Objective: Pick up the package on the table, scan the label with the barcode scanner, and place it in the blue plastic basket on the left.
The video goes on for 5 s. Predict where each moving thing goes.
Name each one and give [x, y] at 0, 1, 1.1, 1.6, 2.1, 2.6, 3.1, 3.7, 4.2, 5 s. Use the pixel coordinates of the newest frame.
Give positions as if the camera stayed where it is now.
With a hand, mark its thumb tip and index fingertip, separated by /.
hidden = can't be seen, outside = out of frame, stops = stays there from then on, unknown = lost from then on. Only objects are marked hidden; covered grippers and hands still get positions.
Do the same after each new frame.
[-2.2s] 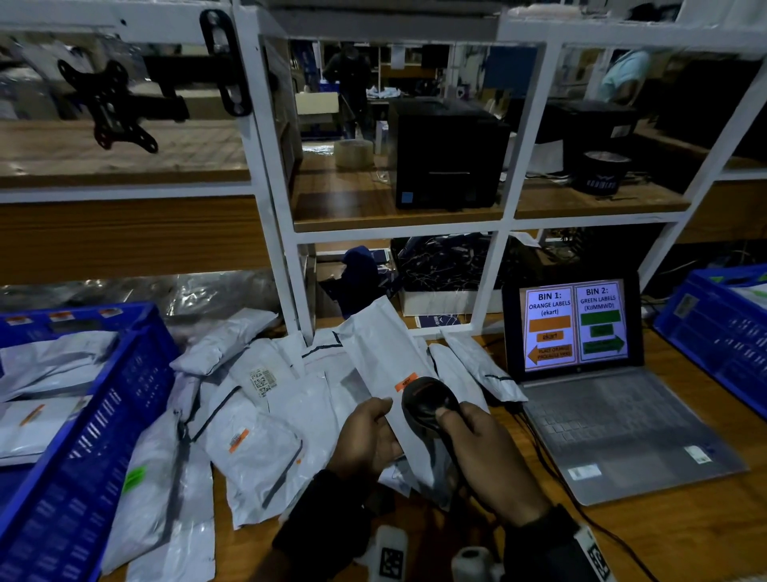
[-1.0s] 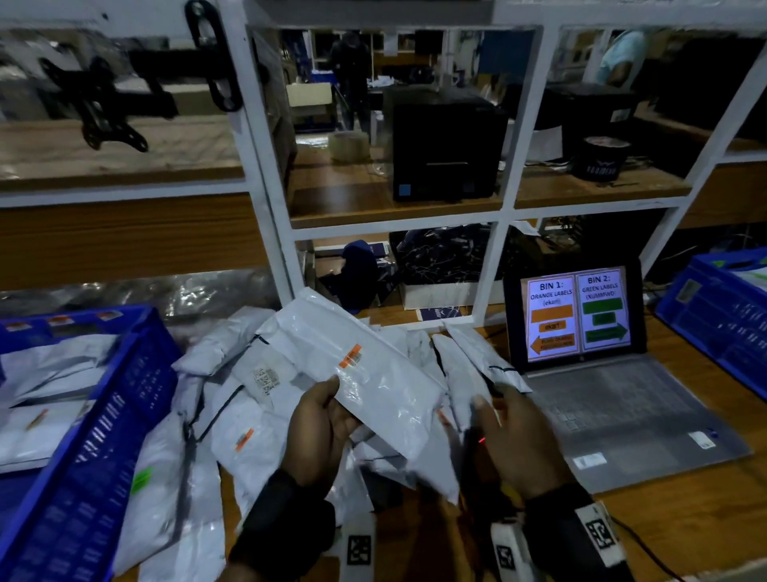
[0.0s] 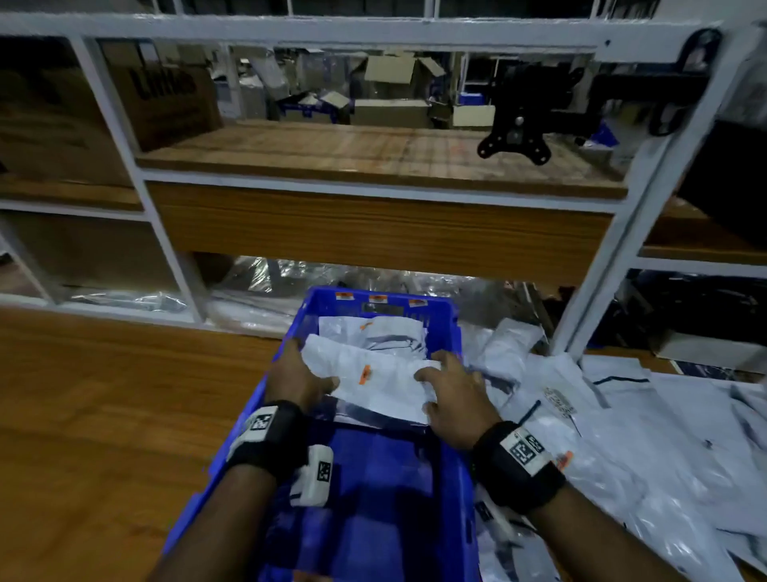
flat white package with orange label: [372, 379] [368, 388] [367, 387] [370, 388] [389, 391] stops
white package with black stripe and orange label: [575, 468] [575, 468] [575, 468] [575, 468] [549, 437] [583, 443] [663, 455] outside outside outside
left hand: [339, 384]/[308, 349] [334, 392]/[316, 359] [336, 393]/[320, 362] [358, 387]/[355, 364] [419, 333]/[422, 309] [593, 391]/[579, 361] [686, 435]/[674, 430] outside/[699, 410] outside outside
right hand: [429, 404]/[417, 377] [418, 416]/[411, 379] [415, 415]/[412, 383] [407, 392]/[401, 370] [540, 411]/[544, 397] [634, 460]/[648, 458] [766, 490]/[761, 472] outside outside outside

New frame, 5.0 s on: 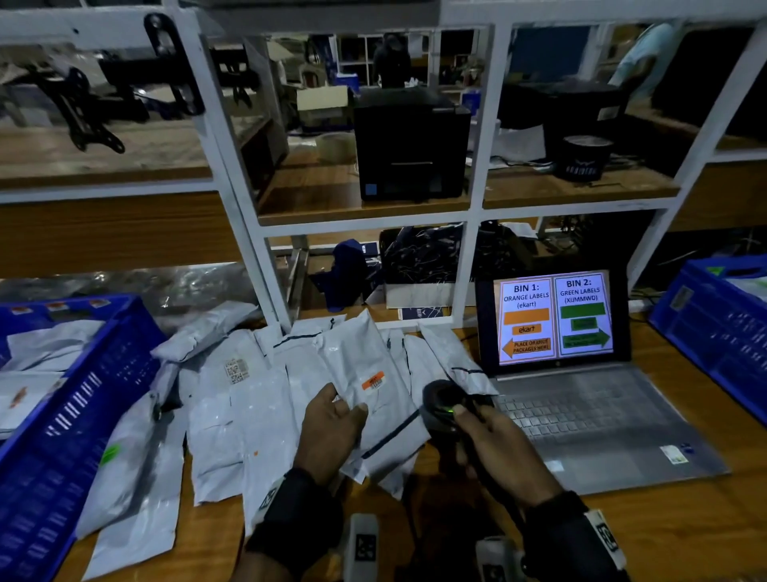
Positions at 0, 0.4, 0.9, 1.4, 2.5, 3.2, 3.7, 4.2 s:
black handheld barcode scanner: [447, 410] [413, 411] [428, 408] [469, 446] hidden hidden hidden hidden
white package with black stripe and orange label: [372, 390] [367, 385] [365, 385] [361, 399] outside outside stops
left hand: [365, 406]/[364, 391] [364, 404]/[364, 384] [360, 404]/[360, 383] [355, 417]/[344, 401] outside outside [5, 416]/outside [11, 413]/outside
right hand: [452, 407]/[452, 437] [418, 411]/[418, 434] [429, 407]/[434, 432] [466, 466]/[471, 458] [60, 400]/[56, 361] [47, 398]/[49, 369] [39, 398]/[49, 381] [45, 397]/[45, 385]

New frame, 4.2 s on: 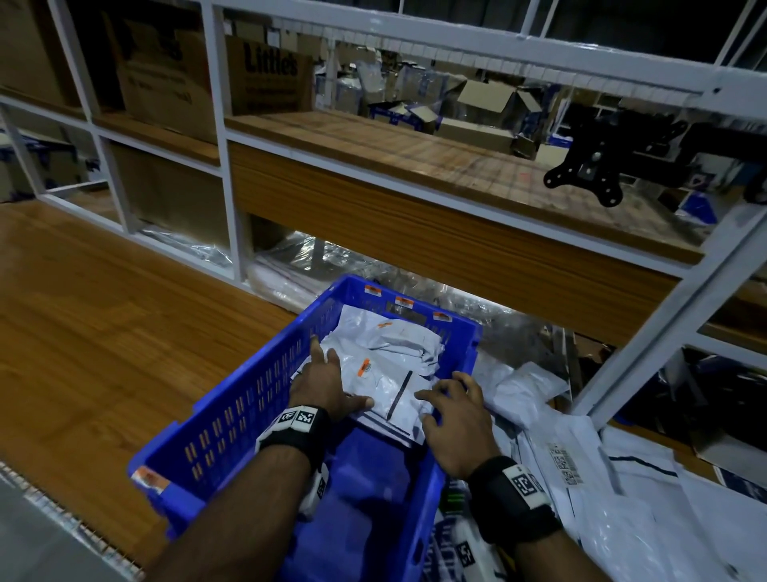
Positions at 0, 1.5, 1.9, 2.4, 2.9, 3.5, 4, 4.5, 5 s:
white package with black stripe and orange label: [378, 384] [391, 395] [384, 386] [381, 389] [388, 389] [372, 384] stops
white package with thin red line and orange label: [635, 540] [635, 540] [635, 540] [635, 540] [635, 540] [623, 555] outside outside outside
left hand: [371, 400]/[329, 346] [369, 380]/[376, 359] [364, 412]/[383, 371] [356, 403]/[373, 376] [372, 383]/[389, 358] [616, 455]/[618, 431] [608, 565]/[607, 545] [636, 532]/outside outside
right hand: [426, 411]/[417, 392] [424, 430]/[430, 403] [427, 447]/[423, 419] [427, 442]/[424, 416] [427, 441]/[427, 413] [623, 575]/outside outside outside outside

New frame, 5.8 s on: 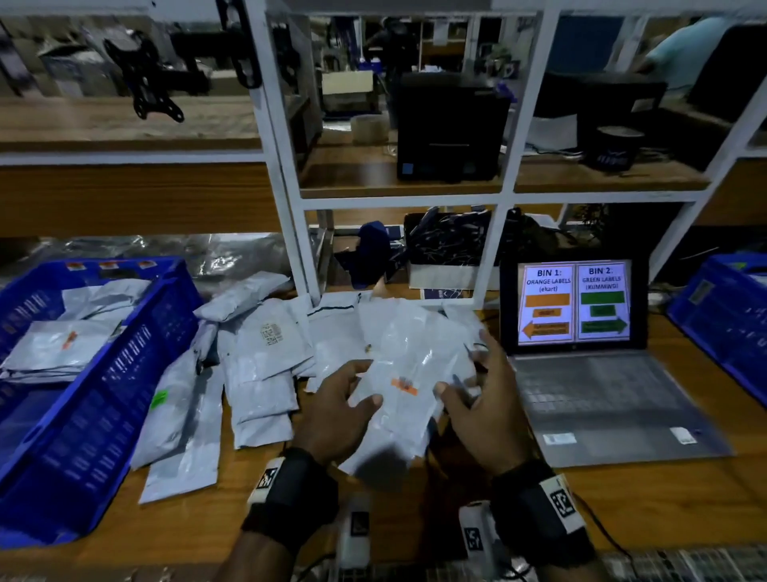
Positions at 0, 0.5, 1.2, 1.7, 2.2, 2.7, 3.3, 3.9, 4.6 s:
black handheld barcode scanner: hidden hidden [493, 425] [492, 415] [432, 395] [421, 393] [425, 389] [476, 413] [482, 432]
white package with thin red line and orange label: [407, 384] [435, 359] [407, 356] [402, 359] [382, 353] [374, 352] [373, 355] [328, 374] [290, 370]
left hand: [378, 393]/[380, 364] [382, 346]/[348, 298] [384, 351]/[377, 368] [382, 357]/[372, 376] [368, 357]/[354, 381] [364, 354]/[355, 376] [360, 356]/[354, 374] [323, 364]/[309, 387] [291, 364]/[278, 386]
right hand: [440, 383]/[474, 330] [464, 369]/[464, 360] [507, 420]/[517, 432] [492, 424]/[497, 425] [440, 385]/[445, 411] [426, 387]/[429, 406] [431, 384]/[435, 405] [472, 449]/[470, 425] [489, 461]/[481, 439]

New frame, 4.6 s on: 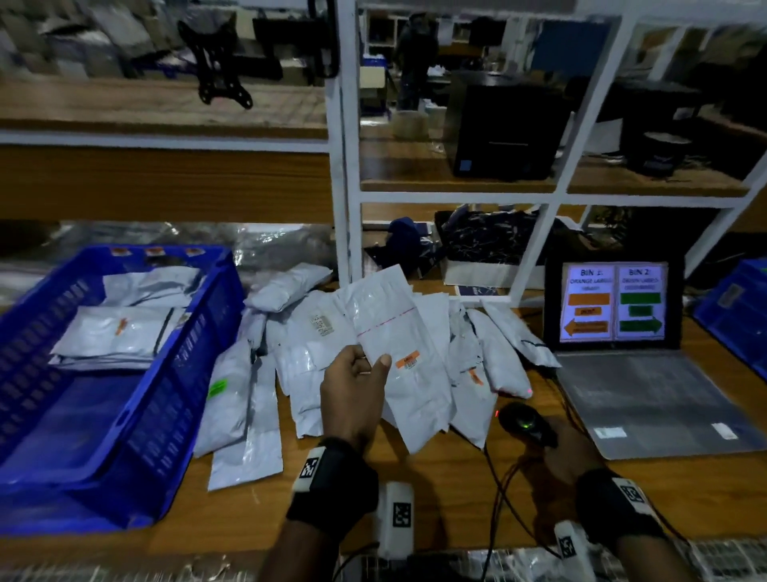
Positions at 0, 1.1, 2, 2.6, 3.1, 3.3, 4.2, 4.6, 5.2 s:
white package with thin red line and orange label: [401, 358] [119, 312] [141, 322] [142, 326] [139, 328] [138, 327] [125, 328] stops
left hand: [381, 353]/[371, 374] [65, 308]/outside [104, 321]/[79, 304] [116, 330]/[111, 301] [116, 326]/[112, 298] [117, 320]/[112, 297] [226, 286]/[230, 278] [271, 325]/[272, 318] [296, 321]/[275, 312]
right hand: [553, 452]/[541, 431] [147, 323]/[159, 299] [161, 337]/[174, 316] [155, 337]/[171, 316] [146, 332]/[165, 312] [144, 328]/[164, 312] [310, 347]/[334, 341] [321, 352]/[336, 347] [379, 332]/[379, 326]

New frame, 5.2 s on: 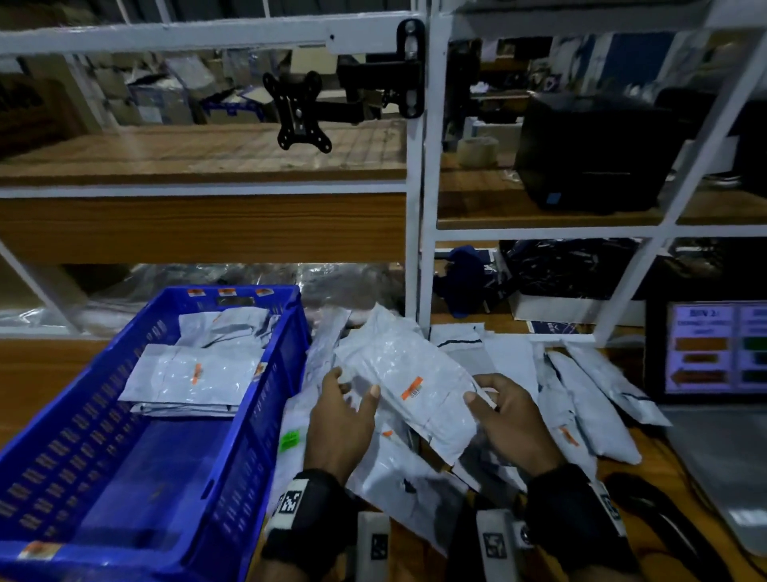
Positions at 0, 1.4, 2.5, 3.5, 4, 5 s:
black handheld barcode scanner: [665, 518] [650, 498] [657, 475] [664, 490] hidden hidden
white package with printed code and orange label: [410, 382] [676, 426] [679, 431] [646, 440] [590, 441] [182, 364]
left hand: [379, 380]/[353, 367] [616, 403]/[622, 418] [633, 412]/[614, 434] [594, 419]/[587, 436] [527, 420]/[518, 447] [190, 371]/[174, 381]
right hand: [469, 393]/[468, 385] [675, 517]/[679, 513] [719, 483]/[716, 507] [687, 524]/[687, 509] [656, 466]/[652, 431] [216, 389]/[225, 351]

